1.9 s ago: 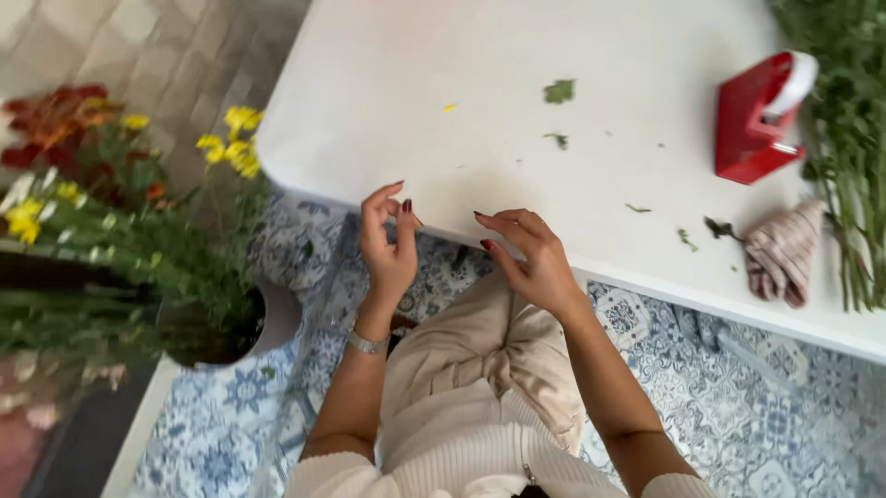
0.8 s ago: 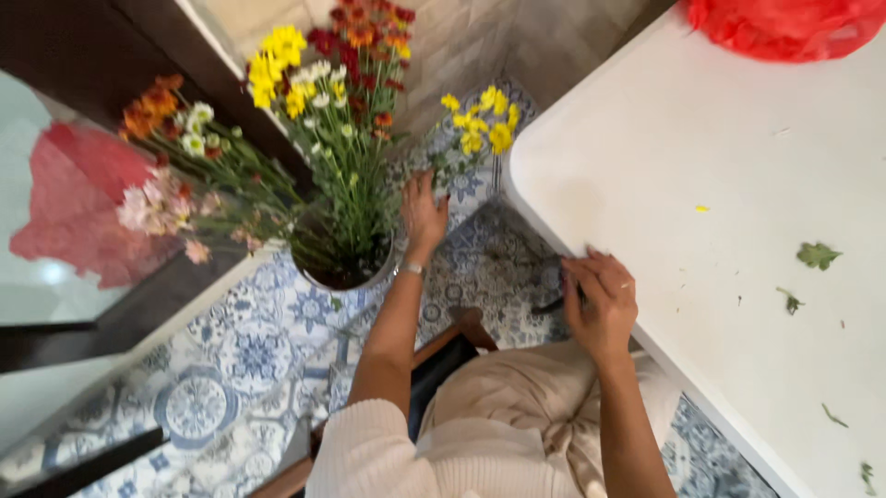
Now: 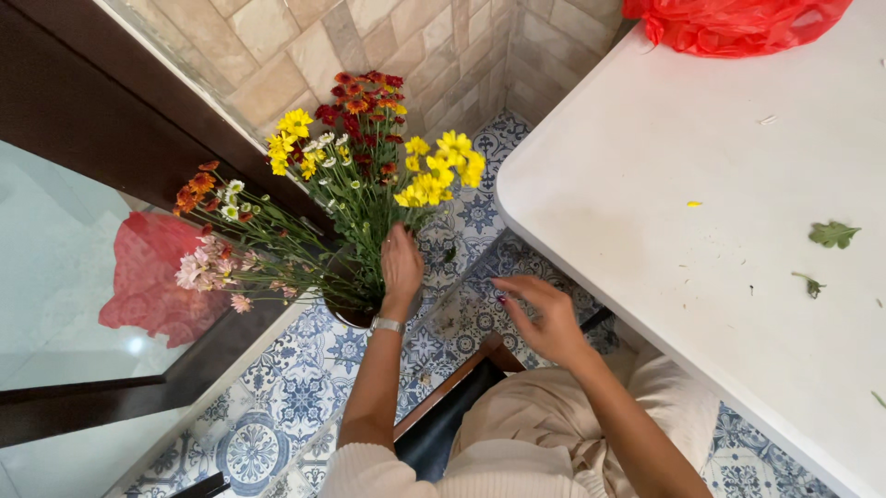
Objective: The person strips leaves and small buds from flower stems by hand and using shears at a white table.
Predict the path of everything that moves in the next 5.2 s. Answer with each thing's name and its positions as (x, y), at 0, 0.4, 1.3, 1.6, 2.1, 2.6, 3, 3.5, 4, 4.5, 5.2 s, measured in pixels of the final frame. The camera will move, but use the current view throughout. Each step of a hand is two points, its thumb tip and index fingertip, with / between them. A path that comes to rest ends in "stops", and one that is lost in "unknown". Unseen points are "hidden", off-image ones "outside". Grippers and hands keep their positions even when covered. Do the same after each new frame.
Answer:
yellow chrysanthemum stem: (415, 210) (479, 251) (482, 163) (405, 106) (737, 192) (746, 210) stops
orange chrysanthemum stem: (367, 173) (367, 173) (367, 173) (367, 173) (367, 173) (367, 173) (367, 173) (373, 193) (402, 243) (436, 248) (453, 242)
dark red chrysanthemum stem: hidden hidden hidden hidden hidden hidden hidden (360, 214) (360, 214) (348, 246) (384, 188)
left hand: (410, 241)/(405, 225) (451, 271)/(454, 252) (458, 236)/(461, 216) (472, 163)/(468, 140) (565, 202)/(563, 170) (384, 167)/(376, 155) (384, 153)/(356, 143) (378, 189)/(368, 187) (400, 244)/(394, 237) (374, 248)/(365, 243) (396, 189)/(395, 155)
right hand: (506, 298)/(494, 276) (446, 277)/(444, 256) (470, 243)/(486, 187) (545, 251)/(544, 198) (796, 247)/(791, 248) (821, 274)/(812, 258) (803, 317)/(805, 303) (621, 296)/(610, 284) (404, 260)/(413, 215) (446, 254)/(440, 251) (469, 241)/(459, 251)

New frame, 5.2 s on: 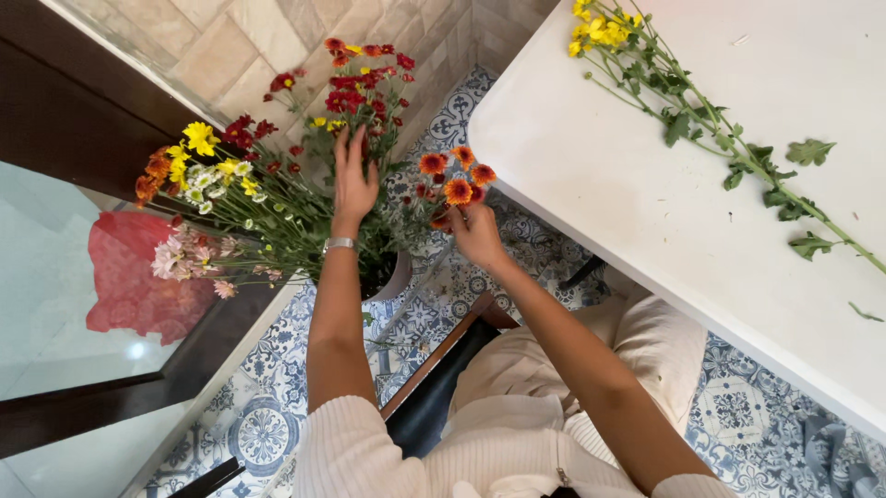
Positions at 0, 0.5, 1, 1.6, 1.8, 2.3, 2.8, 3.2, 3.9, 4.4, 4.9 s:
orange chrysanthemum stem: (436, 210) (423, 217) (389, 199) (453, 220) (457, 224) (466, 221) (476, 223) (480, 217) (552, 32) (694, 163) (684, 177)
dark red chrysanthemum stem: (353, 159) (363, 169) (363, 169) (363, 169) (363, 169) (415, 170) (373, 176) (377, 184) (378, 187) (391, 187) (398, 191)
left hand: (371, 162)/(365, 125) (424, 235)/(407, 207) (405, 215)/(396, 210) (357, 205)/(322, 204) (379, 195)/(310, 181) (437, 223)/(415, 192) (356, 202)/(348, 189) (371, 209)/(363, 198) (375, 210)/(367, 201) (391, 211)/(384, 200) (398, 212)/(395, 197)
right hand: (453, 208)/(443, 219) (448, 211)/(436, 187) (456, 235)/(444, 220) (421, 230)/(439, 256) (431, 237)/(445, 265) (440, 237)/(454, 262) (452, 232)/(467, 259) (456, 231)/(475, 262) outside (630, 106)/(659, 96) (584, 160)/(613, 102)

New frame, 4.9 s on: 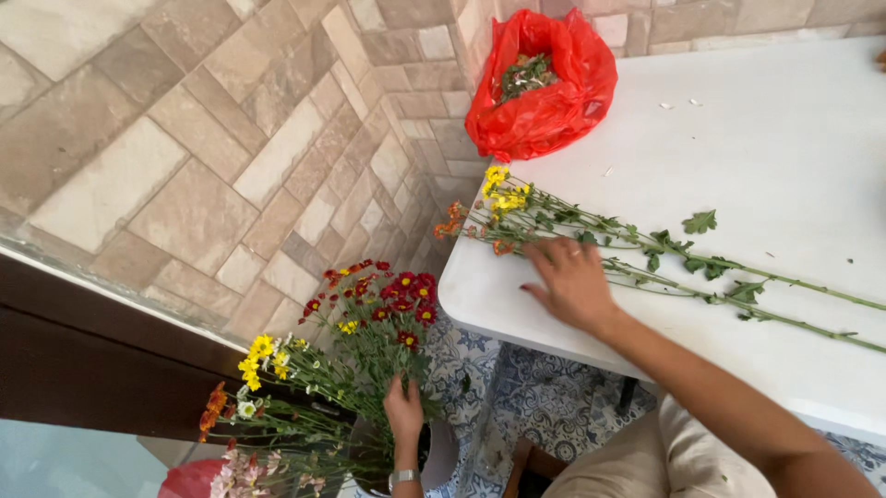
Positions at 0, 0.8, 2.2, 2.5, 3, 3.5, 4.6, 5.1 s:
dark red chrysanthemum stem: (401, 360) (477, 287) (632, 287) (627, 294) (644, 301) stops
white chrysanthemum stem: (318, 387) (318, 387) (318, 387) (318, 387) (322, 385) (336, 385) (405, 398) (461, 401)
left hand: (412, 378)/(407, 367) (517, 297)/(525, 291) (386, 352)/(371, 340) (330, 390)/(320, 378) (324, 370)/(303, 379) (342, 384)/(321, 377) (369, 394)/(384, 393) (425, 396)/(428, 398)
right hand: (524, 288)/(522, 244) (572, 361)/(559, 346) (681, 307)/(673, 299) (678, 311)/(673, 297) (635, 330)/(629, 332) (539, 406)/(524, 403) (436, 430)/(434, 378) (440, 412)/(437, 393)

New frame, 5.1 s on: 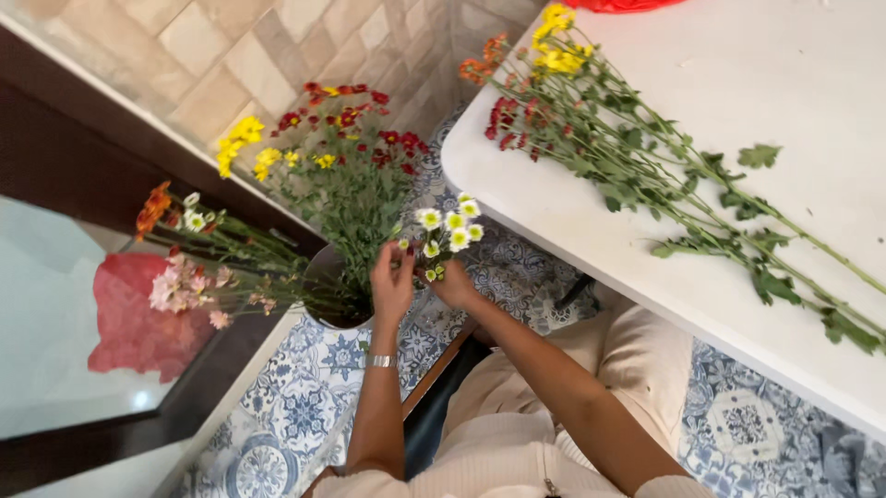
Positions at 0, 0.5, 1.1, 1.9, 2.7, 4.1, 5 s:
yellow chrysanthemum stem: (713, 173) (713, 173) (713, 173) (713, 173) (713, 173) (716, 134) (729, 152)
white chrysanthemum stem: (436, 263) (485, 289) (333, 147) (701, 210) (657, 190) stops
left hand: (406, 249)/(408, 252) (451, 288)/(448, 256) (397, 190)/(417, 193) (703, 259)/(721, 257) (819, 243)/(813, 243) (824, 211)/(853, 224) (817, 321)/(834, 297)
right hand: (414, 268)/(414, 250) (463, 278)/(461, 276) (484, 271)/(500, 216) (822, 291)/(816, 276) outside outside outside

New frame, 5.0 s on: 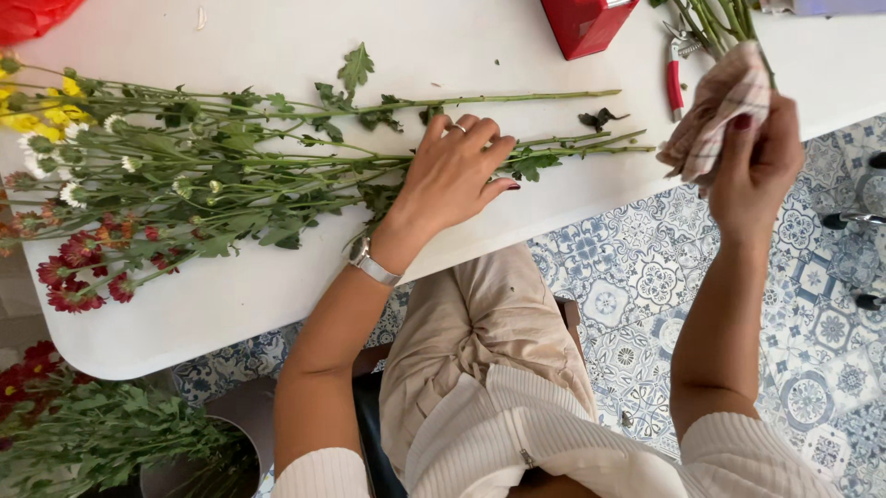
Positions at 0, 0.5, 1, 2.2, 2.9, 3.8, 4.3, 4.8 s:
orange chrysanthemum stem: (291, 184) (291, 184) (291, 184) (291, 184) (293, 174) (299, 173) stops
white chrysanthemum stem: (316, 166) (319, 164) (325, 149) (321, 131) stops
pink plaid cloth: (713, 113) (594, 158) (573, 180) (685, 165) (636, 109) (586, 106) (711, 95) (685, 144)
left hand: (510, 176)/(502, 147) (499, 155)/(510, 160) (506, 163)/(515, 168) (457, 112)/(483, 98) (460, 130)/(470, 125) (477, 128)/(480, 113) (455, 113)/(474, 107) (481, 153)/(500, 156)
right hand: (749, 111)/(737, 110) (601, 168)/(609, 138) (573, 178)/(586, 165) (722, 157)/(700, 173) (651, 113)/(654, 83) (606, 68)/(613, 93) (768, 72)/(726, 92) (724, 127)/(702, 132)

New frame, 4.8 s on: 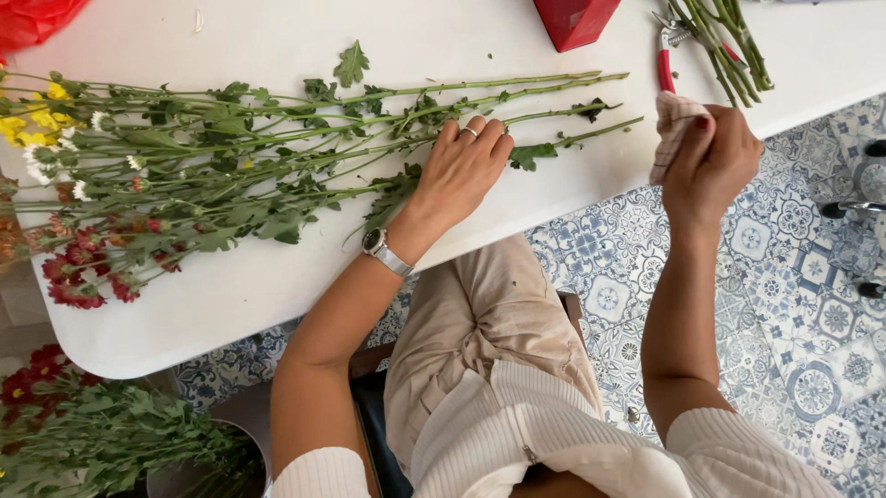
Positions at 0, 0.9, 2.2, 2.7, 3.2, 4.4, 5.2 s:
pink plaid cloth: (676, 134) (610, 152) (633, 67) (654, 54) stops
red tape dispenser: (576, 21) (576, 21) (576, 21) (576, 21) (576, 21) outside outside
left hand: (476, 150)/(495, 153) (506, 173)/(508, 170) (485, 176)/(493, 164) (474, 133)/(477, 123) (430, 207)/(431, 187) (430, 200)/(432, 191) (424, 201)/(427, 190)
right hand: (713, 116)/(692, 122) (623, 126)/(630, 135) (652, 17)/(667, 15) (538, 156)/(538, 144) (521, 172)/(517, 169) outside outside

